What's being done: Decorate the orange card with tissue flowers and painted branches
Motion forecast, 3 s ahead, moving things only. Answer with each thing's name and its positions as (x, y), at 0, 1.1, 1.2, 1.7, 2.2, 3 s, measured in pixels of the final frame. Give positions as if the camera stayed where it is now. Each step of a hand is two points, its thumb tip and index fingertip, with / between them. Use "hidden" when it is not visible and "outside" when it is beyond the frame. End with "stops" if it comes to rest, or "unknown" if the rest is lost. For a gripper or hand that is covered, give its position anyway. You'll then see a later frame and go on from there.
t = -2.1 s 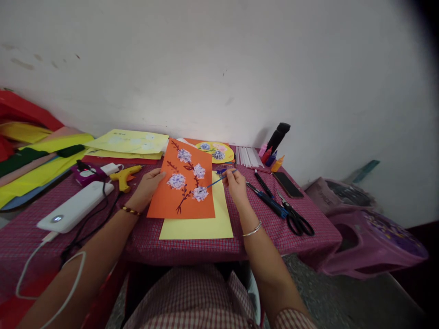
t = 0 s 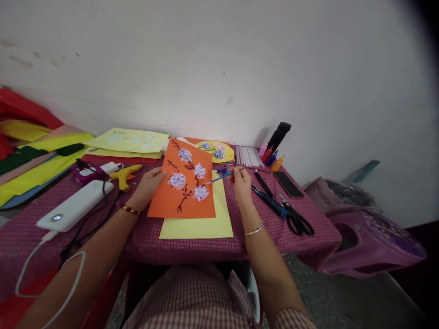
orange card with flowers: (185, 180) (184, 180) (184, 180) (185, 168) (189, 174) (176, 136)
thin blue paintbrush: (224, 177) (228, 173) (226, 174) (246, 166) (229, 177) (233, 167)
left hand: (170, 173)/(171, 172) (170, 173)/(170, 173) (170, 174)/(170, 174) (163, 169)/(162, 165) (167, 171)/(166, 168) (156, 141)/(154, 146)
right hand: (234, 167)/(230, 172) (242, 165)/(237, 170) (239, 165)/(234, 171) (260, 165)/(254, 165) (228, 168)/(223, 169) (239, 166)/(235, 165)

